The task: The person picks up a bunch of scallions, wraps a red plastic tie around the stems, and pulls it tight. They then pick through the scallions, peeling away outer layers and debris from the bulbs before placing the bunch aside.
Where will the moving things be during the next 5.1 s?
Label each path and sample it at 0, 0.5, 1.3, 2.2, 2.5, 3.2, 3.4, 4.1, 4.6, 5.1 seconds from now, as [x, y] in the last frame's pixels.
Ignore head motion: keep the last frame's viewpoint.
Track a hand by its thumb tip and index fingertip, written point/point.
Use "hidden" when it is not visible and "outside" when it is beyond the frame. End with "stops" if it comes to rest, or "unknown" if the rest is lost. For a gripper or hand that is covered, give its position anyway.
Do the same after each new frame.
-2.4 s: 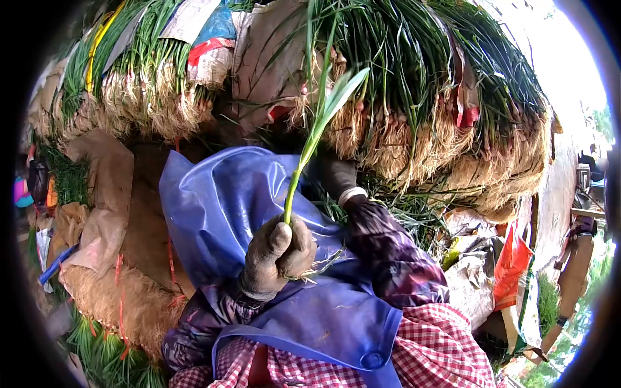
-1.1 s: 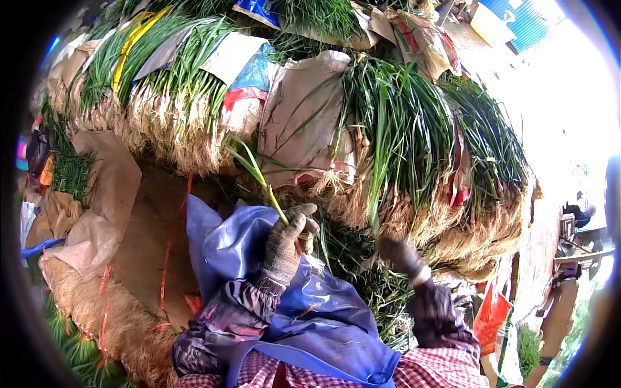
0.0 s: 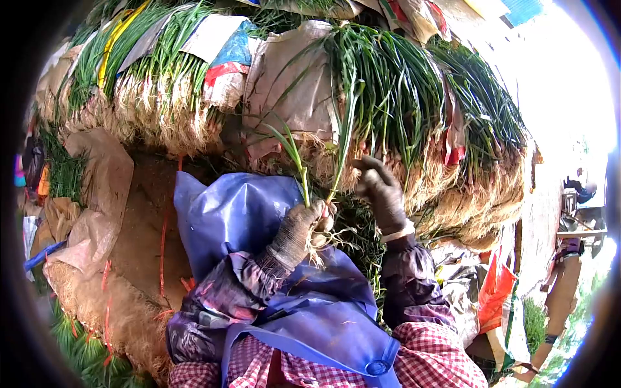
bunch of green scallions: [307, 192] [314, 204] [303, 189] [320, 182] [328, 188] [317, 188] [288, 170] [302, 170] [290, 187] [302, 192]
left hand: [320, 201]/[328, 213] [335, 222]/[335, 229] [322, 202]/[335, 204] [337, 198]/[342, 197] [339, 209]/[338, 215] [323, 208]/[333, 213] [302, 192]/[319, 186] [329, 186]/[326, 186] [308, 205]/[313, 209] [311, 210]/[324, 217]
right hand: [372, 172]/[366, 165] [360, 200]/[356, 194] [357, 151]/[367, 150] [370, 220]/[368, 217] [345, 201]/[345, 183] [368, 173]/[364, 182] [353, 225]/[357, 224] [342, 199]/[344, 190] [357, 190]/[353, 187] [334, 169]/[324, 172]

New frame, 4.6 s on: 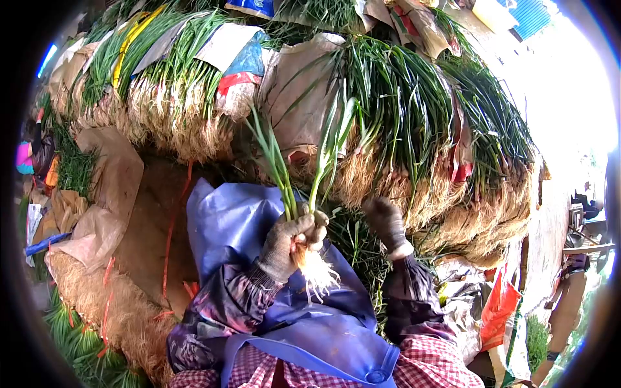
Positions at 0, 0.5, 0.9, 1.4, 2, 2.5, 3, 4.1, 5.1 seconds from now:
bunch of green scallions: [295, 199] [307, 204] [297, 207] [302, 206] [307, 209] [275, 170] [259, 146] [302, 196] [307, 178]
left hand: [312, 217]/[317, 221] [315, 222]/[328, 230] [314, 220]/[323, 223] [329, 231]/[328, 229] [309, 220]/[324, 211] [303, 213]/[294, 199] [289, 192]/[303, 178] [319, 217]/[322, 214] [335, 199]/[330, 191]
right hand: [363, 204]/[359, 202] [340, 183]/[330, 185] [346, 240]/[347, 236] [349, 192]/[351, 190] [343, 232]/[336, 204] [367, 214]/[374, 205] [378, 137]/[379, 145] [336, 207]/[340, 208] [353, 160]/[352, 167]

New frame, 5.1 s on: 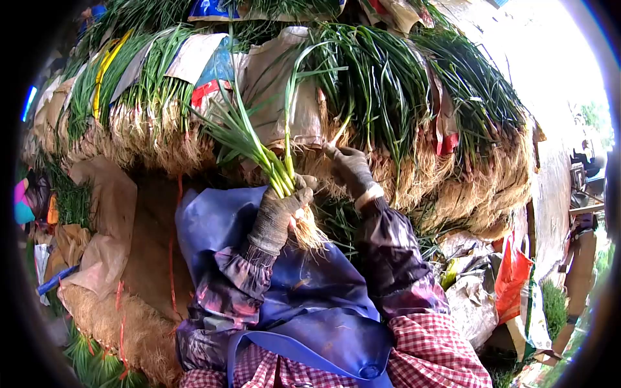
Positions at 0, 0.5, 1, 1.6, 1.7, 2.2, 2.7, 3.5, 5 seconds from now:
bunch of green scallions: [278, 175] [284, 183] [278, 190] [287, 194] [277, 191] [271, 197] [135, 172] [286, 190] [288, 195]
left hand: [309, 191]/[304, 184] [311, 202]/[307, 196] [304, 211]/[304, 210] [299, 200]/[309, 211] [291, 198]/[301, 209] [288, 210]/[297, 207] [144, 205]/[172, 162] [316, 214]/[312, 209] [312, 222]/[312, 216]
right hand: [326, 148]/[329, 155] [322, 199]/[327, 177] [353, 234]/[357, 233] [315, 166]/[312, 167] [316, 194]/[317, 188] [319, 188]/[317, 189] [330, 115]/[347, 124] [330, 207]/[336, 203] [327, 216]/[329, 213]

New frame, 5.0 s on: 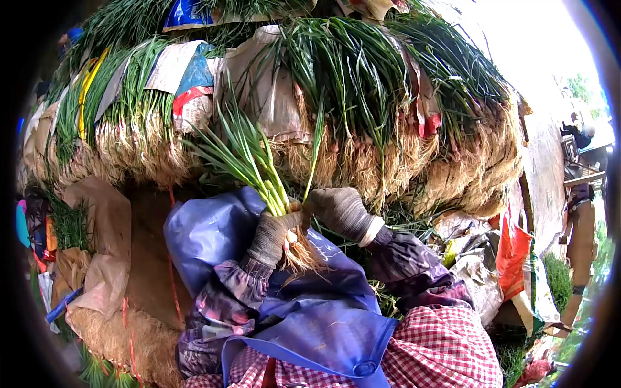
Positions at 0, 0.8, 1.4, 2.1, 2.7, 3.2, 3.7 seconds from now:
bunch of green scallions: [274, 192] [286, 197] [273, 199] [263, 188] [257, 189] [270, 196] [258, 197]
left hand: [299, 217]/[299, 210] [315, 221]/[311, 212] [295, 221]/[297, 209] [293, 203]/[295, 205] [290, 205]/[290, 196] [300, 215]/[303, 212] [280, 219]/[286, 212]
right hand: [314, 209]/[316, 205] [323, 227]/[325, 219] [328, 166]/[331, 163] [315, 194]/[313, 195] [358, 131]/[365, 127] [331, 160]/[333, 159] [368, 208]/[371, 207]

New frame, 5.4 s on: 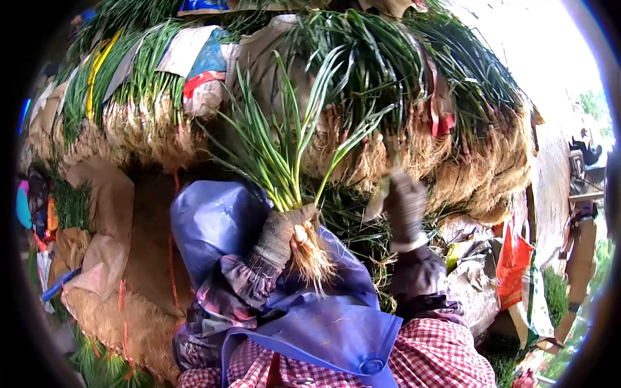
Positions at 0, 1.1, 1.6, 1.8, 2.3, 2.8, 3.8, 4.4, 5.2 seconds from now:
bunch of green scallions: [285, 189] [204, 159] [278, 171] [282, 175] [287, 183] [283, 186] [270, 186] [271, 171] [274, 179]
left hand: [312, 208]/[314, 214] [231, 201]/[229, 199] [306, 190]/[305, 181] [305, 194]/[308, 189] [314, 212]/[311, 208] [308, 210]/[310, 203] [277, 204]/[288, 202] [284, 198]/[297, 179] [297, 198]/[302, 196]
right hand: [384, 183]/[381, 189] [367, 127]/[376, 125] [345, 134]/[346, 135] [320, 169]/[319, 170] [314, 164]/[325, 165] [345, 211]/[353, 208] [306, 156]/[302, 163] [361, 137]/[373, 133] [327, 172]/[327, 172]

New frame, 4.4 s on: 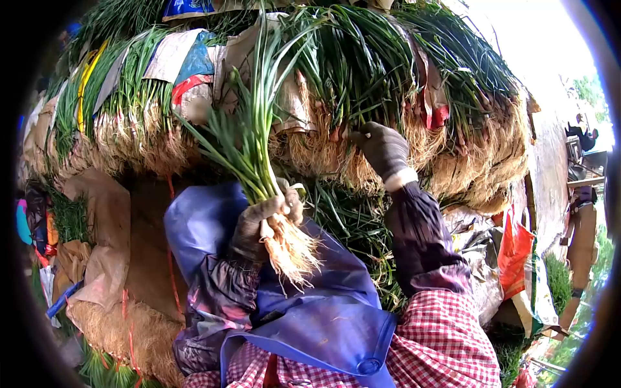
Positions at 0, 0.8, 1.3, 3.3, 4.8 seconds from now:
bunch of green scallions: [259, 177] [264, 183] [262, 188] [245, 181] [255, 178]
left hand: [274, 204]/[287, 183] [289, 201]/[294, 199] [282, 206]/[294, 198] [256, 199]/[266, 204] [276, 194]/[286, 192]
right hand: [352, 134]/[365, 129] [318, 173]/[318, 173] [336, 165]/[338, 165] [336, 205]/[344, 197] [295, 207]/[290, 194]

